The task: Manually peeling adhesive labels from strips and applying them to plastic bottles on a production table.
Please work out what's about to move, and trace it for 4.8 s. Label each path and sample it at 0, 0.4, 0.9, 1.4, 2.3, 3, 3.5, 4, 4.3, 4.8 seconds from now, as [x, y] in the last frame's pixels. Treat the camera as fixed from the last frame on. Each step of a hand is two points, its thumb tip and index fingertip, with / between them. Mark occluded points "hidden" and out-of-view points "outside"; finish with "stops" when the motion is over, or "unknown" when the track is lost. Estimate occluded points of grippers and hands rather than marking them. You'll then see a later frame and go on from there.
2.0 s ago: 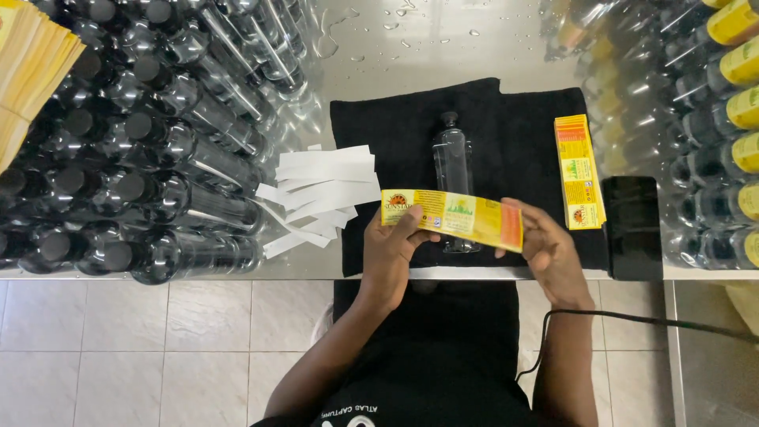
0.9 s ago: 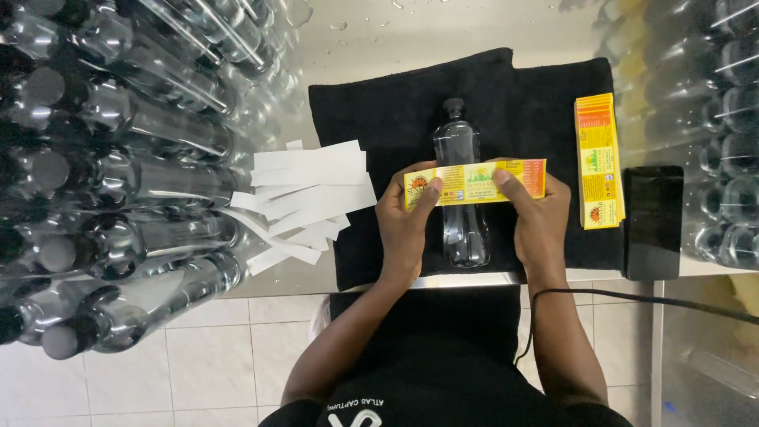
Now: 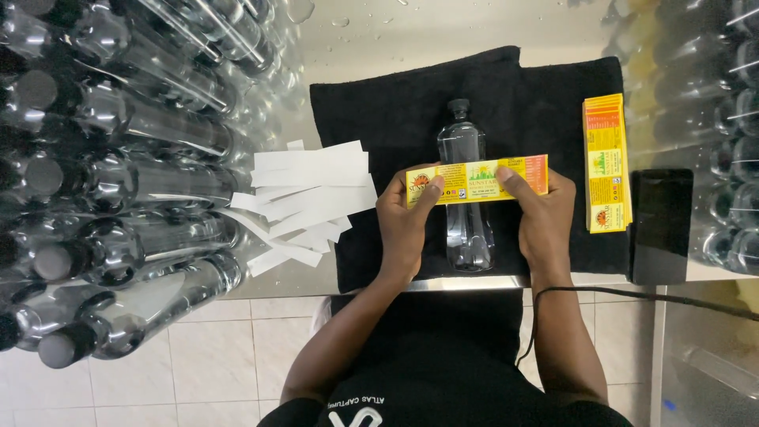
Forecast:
clear plastic bottle with black cap: [465, 186] [465, 186] [465, 186] [465, 186] [465, 186] [487, 206] [535, 234] [455, 235] [426, 259] [418, 263]
yellow adhesive label: [477, 181] [477, 180] [478, 180] [478, 179] [476, 180] [493, 237] [536, 279] [454, 254] [430, 276] [422, 276]
left hand: [445, 183]/[435, 172] [445, 183]/[435, 173] [445, 184]/[435, 175] [444, 183]/[436, 175] [451, 181]/[437, 187] [462, 232]/[439, 212] [454, 264]/[431, 229] [403, 255]/[435, 221] [403, 264]/[432, 227] [420, 285]/[449, 252]
right hand: [499, 169]/[505, 171] [498, 171]/[504, 172] [499, 170]/[503, 171] [499, 169]/[503, 168] [487, 175]/[498, 170] [510, 264]/[559, 189] [478, 332]/[469, 270] [452, 276]/[502, 249] [436, 286]/[478, 249] [432, 294]/[463, 263]

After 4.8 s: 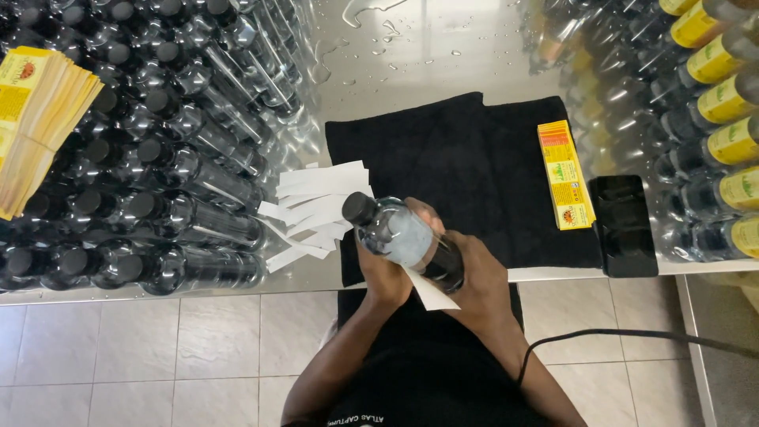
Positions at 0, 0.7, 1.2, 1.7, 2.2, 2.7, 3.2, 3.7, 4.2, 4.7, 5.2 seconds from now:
clear plastic bottle with black cap: [406, 242] [408, 236] [421, 213] [409, 227] [413, 221] [416, 220] [420, 220] [417, 222] [419, 216] [507, 201] [630, 9]
yellow adhesive label: [406, 243] [404, 241] [430, 232] [421, 238] [422, 232] [425, 227] [430, 227] [428, 225] [427, 221] [481, 207] [627, 14]
left hand: [400, 236]/[423, 214] [401, 275]/[443, 228] [414, 233]/[421, 186] [388, 227]/[415, 187] [412, 221]/[424, 188] [443, 221]/[415, 188] [470, 238]/[428, 195] [422, 201]/[413, 180] [472, 223]/[429, 193] [530, 256]/[465, 151] [459, 265]/[416, 205]
right hand: [419, 271]/[442, 239] [411, 270]/[445, 244] [419, 272]/[440, 245] [413, 277]/[441, 238] [424, 266]/[455, 225] [434, 258]/[465, 224] [447, 254]/[475, 224] [446, 250]/[467, 223] [454, 241]/[470, 225] [464, 237]/[495, 204] [588, 43]/[626, 25]

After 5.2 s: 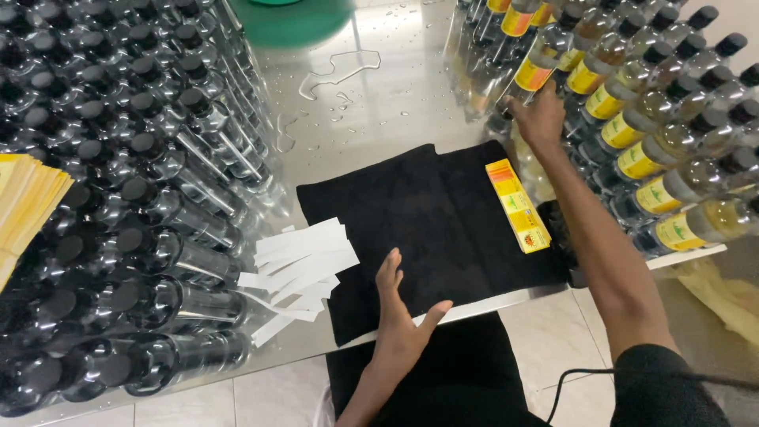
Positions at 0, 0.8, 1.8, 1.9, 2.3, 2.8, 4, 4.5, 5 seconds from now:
clear plastic bottle with black cap: [534, 71] [535, 38] [541, 49] hidden hidden hidden hidden hidden hidden
yellow adhesive label: [533, 75] [534, 41] [540, 50] hidden hidden hidden hidden hidden hidden
clear plastic bottle with black cap: [231, 145] [231, 145] [298, 150] [343, 174] [411, 238] [421, 243] [410, 238] stops
yellow adhesive label: [518, 205] [518, 205] [518, 205] [518, 205] [518, 205] [521, 205] [452, 270] [464, 288] [431, 282]
white backing paper strip: hidden hidden hidden hidden hidden hidden [453, 270] [464, 288] [431, 284]
left hand: [446, 302]/[397, 252] [290, 220]/[255, 201] [324, 157]/[290, 150] [354, 177]/[342, 180] [425, 237]/[400, 231] [429, 240]/[395, 255] [431, 261]/[433, 253] [450, 274]/[451, 268] [410, 260]/[411, 247]
right hand: [508, 98]/[534, 83] [501, 68]/[550, 52] [525, 253]/[527, 222] [528, 263]/[520, 228] [530, 259]/[517, 231] [544, 241]/[540, 231] [434, 274]/[436, 253] [466, 263]/[460, 261] [468, 284]/[464, 284]

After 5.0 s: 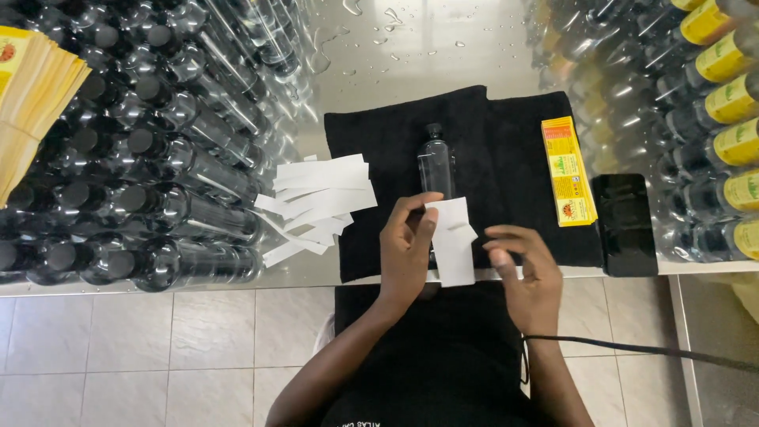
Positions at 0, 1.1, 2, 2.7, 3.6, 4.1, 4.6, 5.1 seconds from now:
clear plastic bottle with black cap: [438, 184] [438, 184] [438, 184] [435, 190] [478, 184] [443, 190] stops
yellow adhesive label: [452, 241] [479, 235] [475, 180] [352, 211] [375, 204] [403, 192] [441, 193] [452, 186]
white backing paper strip: [452, 242] [448, 262] [325, 175] stops
left hand: [433, 213]/[437, 199] [460, 247]/[468, 233] [382, 203]/[412, 196] [340, 206]/[333, 195] [357, 205]/[335, 189] [385, 194]/[375, 183] [424, 195]/[424, 190] [429, 185]/[417, 183]
right hand: [492, 249]/[488, 249] [473, 255]/[468, 253] [507, 237]/[500, 232] [419, 261]/[443, 204] [466, 221]/[514, 176] [436, 224]/[468, 178] [475, 190]/[472, 202] [475, 179]/[478, 183]

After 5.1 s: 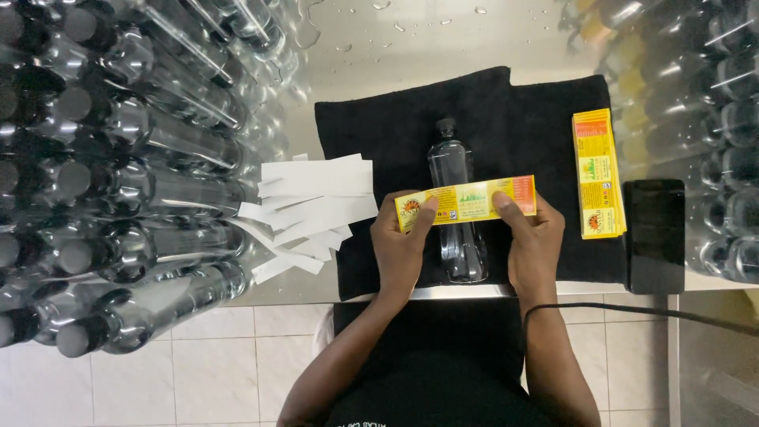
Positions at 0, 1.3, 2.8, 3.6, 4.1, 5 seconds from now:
clear plastic bottle with black cap: [457, 203] [457, 203] [457, 203] [494, 221] [460, 259] [422, 285]
yellow adhesive label: [466, 202] [468, 190] [461, 192] [488, 253] [465, 284] [428, 295]
left hand: [441, 204]/[426, 194] [441, 191]/[431, 183] [443, 190]/[432, 177] [449, 268]/[423, 210] [413, 299]/[428, 243] [390, 281]/[430, 270]
right hand: [495, 196]/[497, 195] [499, 181]/[497, 185] [471, 187]/[480, 197] [467, 279]/[482, 231] [448, 287]/[502, 261] [432, 303]/[481, 279]

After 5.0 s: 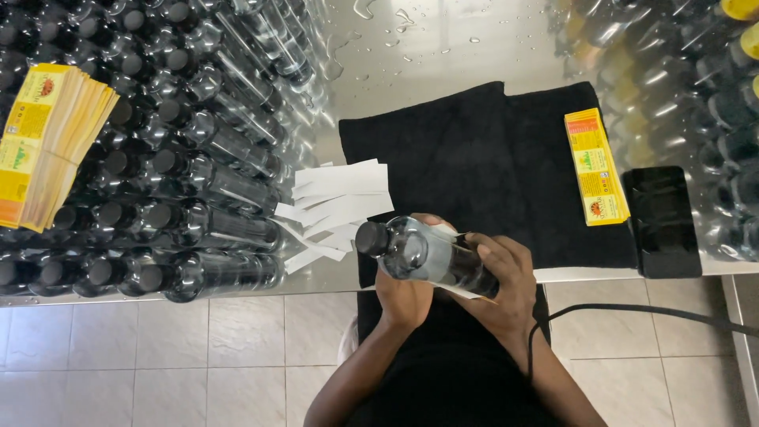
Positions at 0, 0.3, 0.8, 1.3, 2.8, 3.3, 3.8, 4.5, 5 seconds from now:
clear plastic bottle with black cap: [429, 257] [432, 270] [430, 263] [455, 224] [443, 229] [443, 228] [440, 226] [438, 225] [442, 219]
yellow adhesive label: [432, 259] [441, 273] [447, 280] [469, 225] [453, 240] [455, 241] [451, 237] [451, 233] [451, 224]
left hand: [397, 242]/[432, 234] [415, 252]/[446, 245] [455, 241]/[469, 221] [459, 235]/[452, 187] [483, 267]/[462, 195] [442, 238]/[448, 183] [443, 233]/[448, 188] [452, 223]/[427, 184] [494, 230]/[444, 192]
right hand: [438, 271]/[478, 243] [439, 284]/[478, 249] [439, 293]/[469, 254] [454, 267]/[478, 238] [451, 283]/[462, 252] [438, 283]/[470, 238] [443, 271]/[481, 225] [455, 263]/[491, 225] [461, 259]/[497, 223]

